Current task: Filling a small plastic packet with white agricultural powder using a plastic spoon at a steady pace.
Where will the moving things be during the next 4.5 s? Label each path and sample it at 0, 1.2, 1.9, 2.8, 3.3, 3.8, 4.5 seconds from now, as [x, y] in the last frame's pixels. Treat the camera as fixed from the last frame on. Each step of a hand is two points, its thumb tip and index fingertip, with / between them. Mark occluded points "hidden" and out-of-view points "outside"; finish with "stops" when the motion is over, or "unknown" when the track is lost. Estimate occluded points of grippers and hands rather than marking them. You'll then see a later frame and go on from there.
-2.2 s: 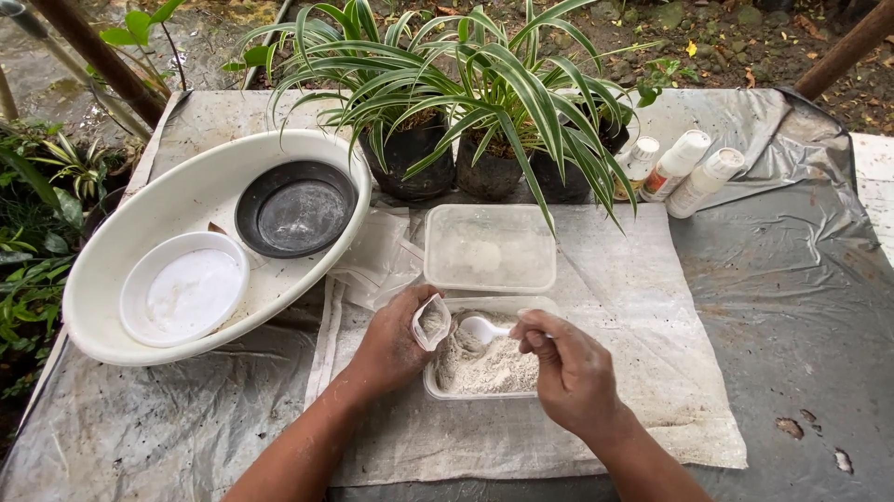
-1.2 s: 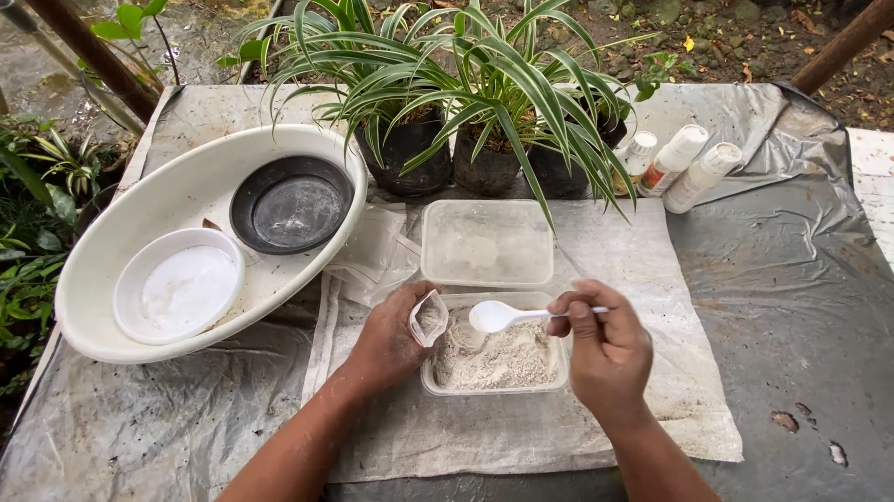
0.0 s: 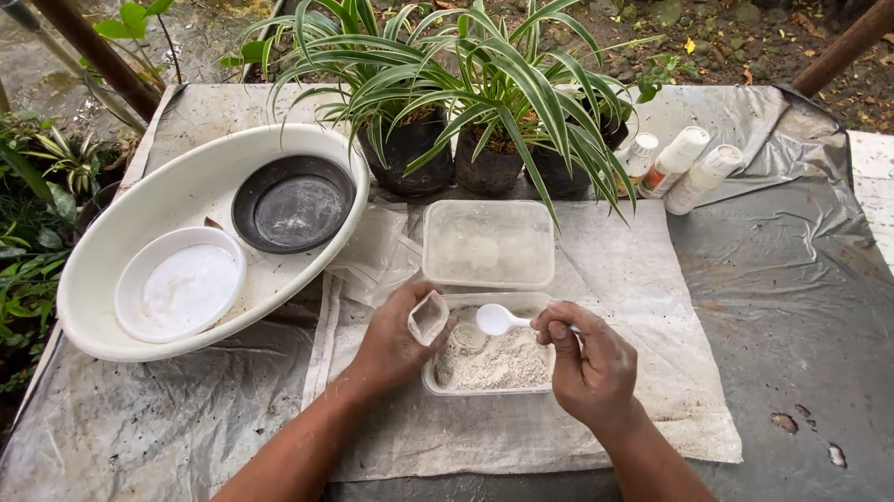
white plastic spoon: [520, 322] [457, 332] [504, 321] [461, 326] [506, 320] stops
right hand: [558, 326]/[552, 310] [504, 365]/[490, 352] [532, 328]/[529, 308] [509, 354]/[497, 341] [535, 329]/[529, 306] [535, 326]/[527, 305] [557, 335]/[553, 318]

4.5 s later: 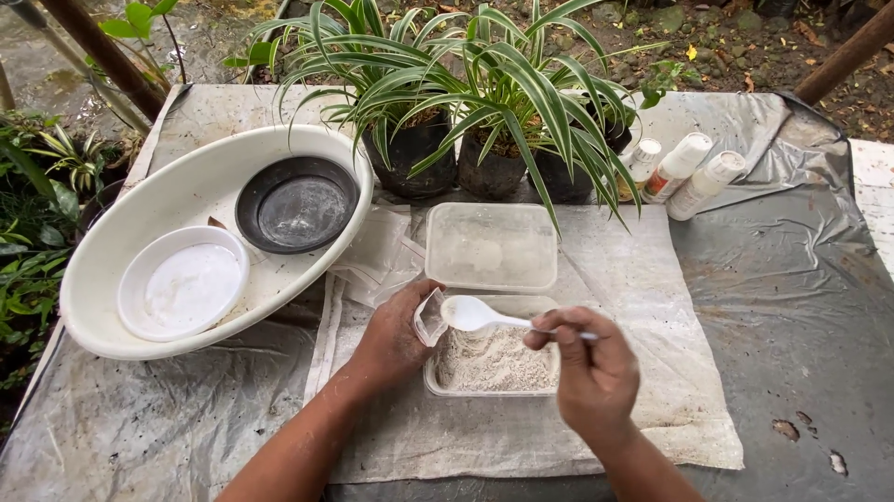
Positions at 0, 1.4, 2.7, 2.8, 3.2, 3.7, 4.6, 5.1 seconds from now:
white plastic spoon: [503, 321] [516, 317] [494, 325] [494, 325] [500, 322] [520, 321] [512, 322] [534, 313]
small clear plastic packet: [430, 319] [429, 317] [430, 320] [428, 319] [428, 319] [401, 304] [428, 315] [430, 315]
left hand: [455, 328]/[442, 288] [453, 324]/[442, 287] [457, 330]/[446, 287] [453, 328]/[442, 288] [451, 330]/[441, 288] [437, 311]/[428, 290] [451, 322]/[441, 286] [452, 322]/[441, 286]
right hand: [559, 337]/[554, 320] [557, 320]/[554, 298] [526, 332]/[519, 308] [527, 330]/[520, 307] [554, 342]/[550, 322] [574, 331]/[567, 314] [545, 327]/[536, 305] [588, 308]/[586, 291]

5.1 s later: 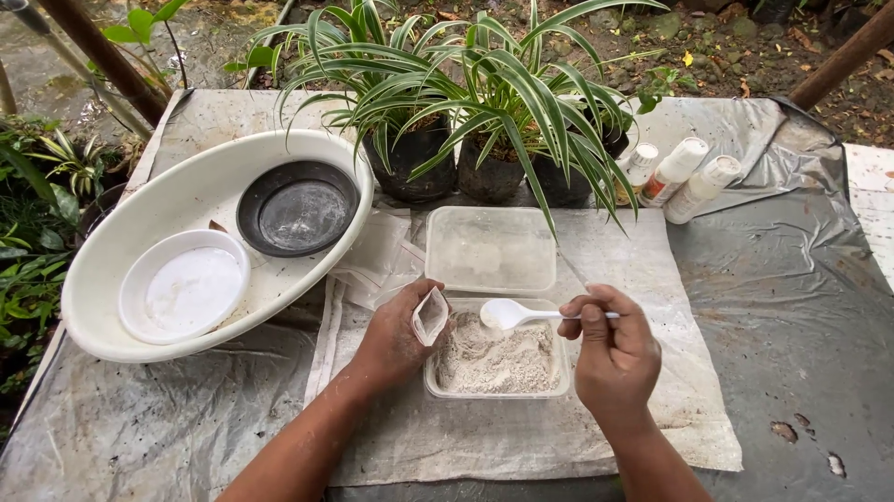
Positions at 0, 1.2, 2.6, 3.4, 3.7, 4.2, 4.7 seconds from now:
white plastic spoon: [534, 315] [500, 326] [460, 331] [516, 318] [488, 324] [513, 323] [519, 331]
small clear plastic packet: [430, 318] [428, 319] [431, 321] [431, 319] [427, 322] [421, 316] [414, 339]
left hand: [452, 325]/[441, 289] [451, 329]/[439, 288] [450, 331]/[438, 286] [452, 327]/[439, 288] [456, 332]/[440, 288] [447, 322]/[436, 288] [381, 280]/[402, 285]
right hand: [587, 311]/[585, 294] [540, 334]/[530, 314] [508, 355]/[495, 343] [560, 318]/[556, 296] [536, 341]/[531, 323] [556, 321]/[547, 306] [573, 327]/[567, 314]

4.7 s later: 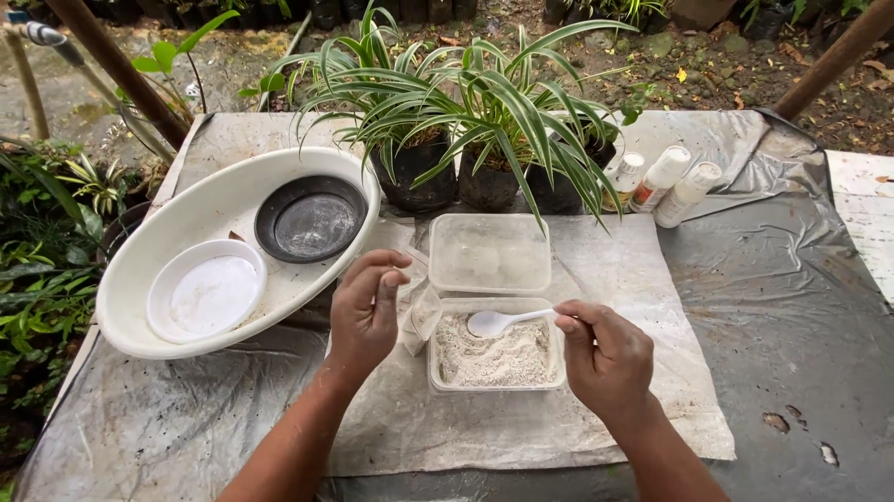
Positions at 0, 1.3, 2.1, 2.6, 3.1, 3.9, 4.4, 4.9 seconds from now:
left hand: [390, 276]/[409, 281] [530, 319]/[505, 304] [388, 235]/[506, 209] [541, 300]/[547, 222] [491, 316]/[523, 296] [588, 330]/[543, 346] [407, 285]/[430, 250] [456, 352]/[431, 283]
right hand: [564, 318]/[559, 307] [444, 302]/[437, 205] [470, 292]/[464, 210] [491, 268]/[485, 210] [462, 345]/[454, 268] [573, 204]/[491, 181] [539, 267]/[523, 260] [546, 313]/[572, 278]

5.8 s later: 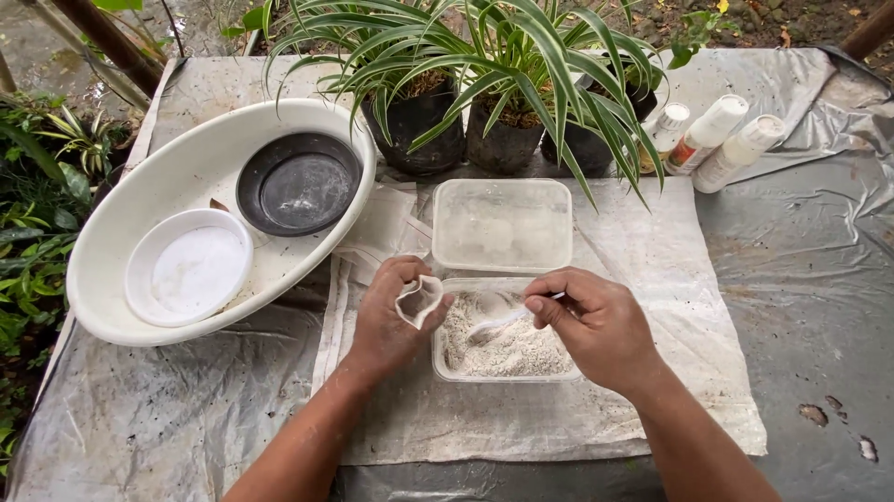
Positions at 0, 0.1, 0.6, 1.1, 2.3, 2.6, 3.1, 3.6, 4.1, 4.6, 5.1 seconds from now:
white plastic spoon: [508, 317] [509, 312] [525, 286] [525, 286] [516, 294] [516, 294] [518, 294] [525, 297] [520, 297] [513, 301] [529, 293]
small clear plastic packet: [419, 301] [424, 298] [418, 284] [414, 281] [429, 305] stops
left hand: [454, 300]/[432, 280] [461, 303]/[438, 276] [446, 322]/[419, 258] [440, 329]/[409, 255] [457, 300]/[439, 281] [456, 307]/[437, 274] stops
right hand: [535, 298]/[530, 294] [544, 284]/[545, 280] [403, 316]/[419, 309] [398, 307]/[418, 310] [552, 271]/[569, 249] [554, 264]/[571, 253] [562, 253]/[569, 240] [531, 295]/[523, 289] [522, 298]/[527, 292] [509, 301]/[519, 300] [545, 291]/[554, 290]

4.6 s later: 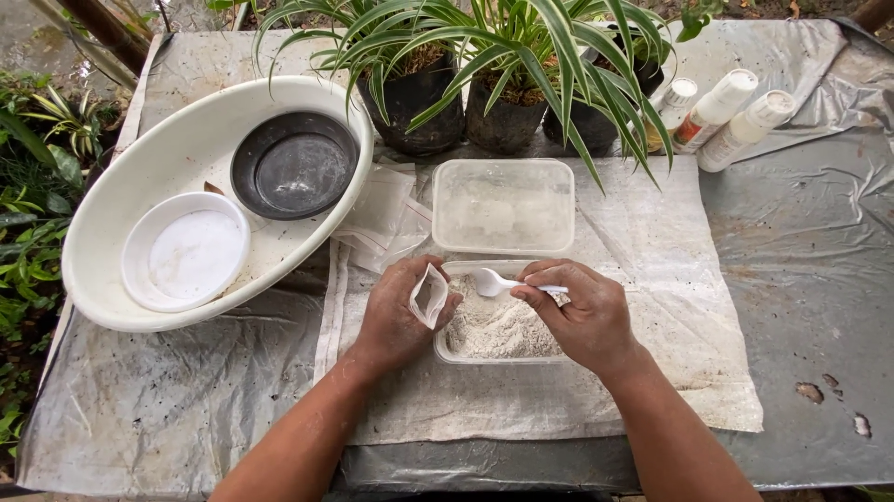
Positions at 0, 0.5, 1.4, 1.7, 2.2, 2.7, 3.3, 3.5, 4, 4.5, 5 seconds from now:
white plastic spoon: [515, 284] [532, 277] [491, 299] [515, 282] [502, 284] [527, 280] [455, 310] [524, 290] [526, 281] [515, 288] [509, 287]
left hand: [455, 294]/[438, 257] [456, 294]/[439, 254] [462, 311]/[442, 268] [459, 300]/[442, 266] [458, 300]/[440, 270] [458, 300]/[441, 271] [468, 309]/[445, 272] [464, 312]/[446, 276] [459, 308]/[447, 279] stops
right hand: [512, 284]/[521, 283] [547, 274]/[557, 274] [506, 318]/[510, 299] [520, 282]/[537, 280] [502, 287]/[517, 282] [549, 284]/[560, 279] [474, 347]/[474, 331] [557, 310]/[553, 292] [531, 281]/[546, 280] [513, 291]/[527, 294] [514, 290]/[526, 295]

